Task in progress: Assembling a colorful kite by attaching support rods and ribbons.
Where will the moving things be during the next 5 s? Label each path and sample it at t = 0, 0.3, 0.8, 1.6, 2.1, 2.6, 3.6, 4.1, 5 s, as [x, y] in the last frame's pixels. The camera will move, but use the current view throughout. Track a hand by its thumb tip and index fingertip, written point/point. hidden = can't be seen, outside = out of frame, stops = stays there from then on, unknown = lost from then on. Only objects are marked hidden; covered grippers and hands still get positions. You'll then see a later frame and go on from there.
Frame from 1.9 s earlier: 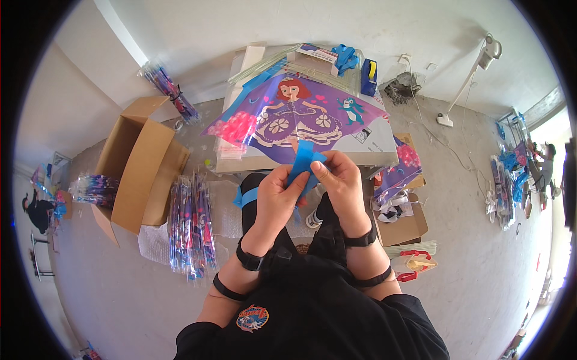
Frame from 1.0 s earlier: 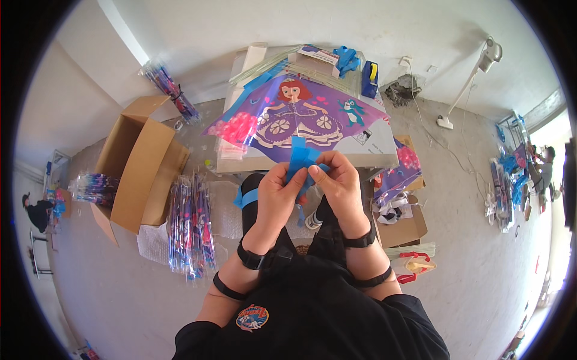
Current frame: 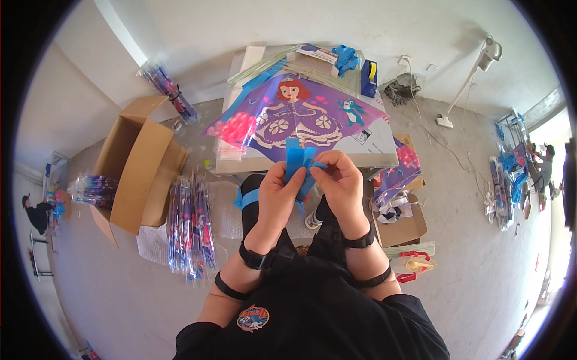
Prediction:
blue ribbon: [297, 162] [298, 162] [297, 161] [309, 159] [290, 188] [314, 169] [301, 151] [339, 129] [364, 172]
blue ribbon: hidden hidden [314, 172] [324, 178] [382, 145] [330, 169] [344, 66] stops
left hand: [300, 169]/[302, 169] [303, 171]/[306, 171] [294, 165]/[305, 165] [320, 184]/[322, 181] [285, 198]/[286, 199] [316, 179]/[316, 180] [303, 149]/[303, 149] [340, 132]/[340, 134] [324, 157]/[319, 159]
right hand: [312, 171]/[319, 165] [313, 170]/[321, 165] [313, 173]/[318, 164] [337, 159]/[317, 167] [471, 126]/[460, 116] [339, 191]/[339, 168] [350, 73]/[347, 67] [347, 131]/[344, 131] [384, 144]/[382, 146]

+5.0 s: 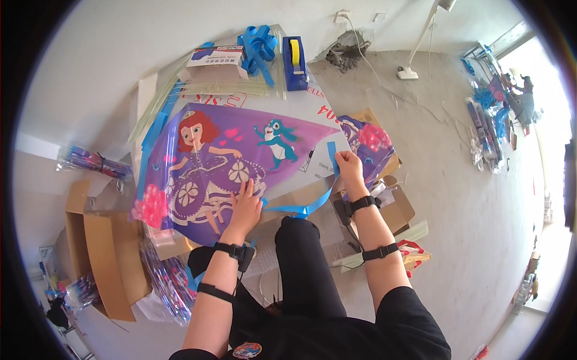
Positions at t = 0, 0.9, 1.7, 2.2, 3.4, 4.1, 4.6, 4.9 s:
blue ribbon: [317, 202] [322, 191] [325, 189] [328, 182] stops
left hand: [260, 203]/[256, 205] [317, 179]/[315, 178] [319, 179]/[317, 178] stops
right hand: [336, 155]/[335, 156] [325, 161]/[329, 162] [328, 160]/[326, 154] [336, 141]/[337, 136] [307, 91]/[310, 92] [327, 150]/[328, 142] [325, 151]/[331, 143] [324, 150]/[333, 142]

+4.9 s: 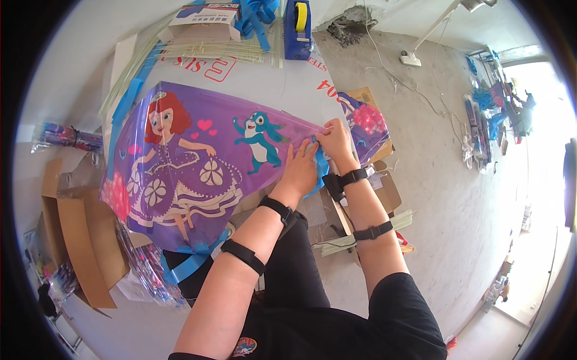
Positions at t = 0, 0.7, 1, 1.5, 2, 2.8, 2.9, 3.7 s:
purple princess kite: [183, 164] [184, 165] [184, 165] [184, 160] [195, 163] [284, 147] [283, 147] [280, 141]
blue ribbon: [322, 168] [323, 170] [323, 170] [292, 192] [246, 212] [284, 197] [284, 197] [258, 214]
blue ribbon: [188, 266] [188, 266] [188, 266] [188, 266] [188, 266] [188, 266] [188, 266] [177, 214]
left hand: [311, 171]/[310, 168] [311, 170]/[309, 168] [311, 170]/[309, 169] [207, 197]/[206, 200] [173, 216]/[174, 218] [204, 199]/[202, 202] [204, 199]/[202, 202] [156, 213]/[164, 206]
right hand: [318, 135]/[328, 127] [316, 140]/[332, 126] [314, 135]/[330, 127] [313, 142]/[321, 125] [259, 177]/[268, 153] [386, 149]/[392, 131] [387, 150]/[393, 132] [196, 241]/[195, 235]

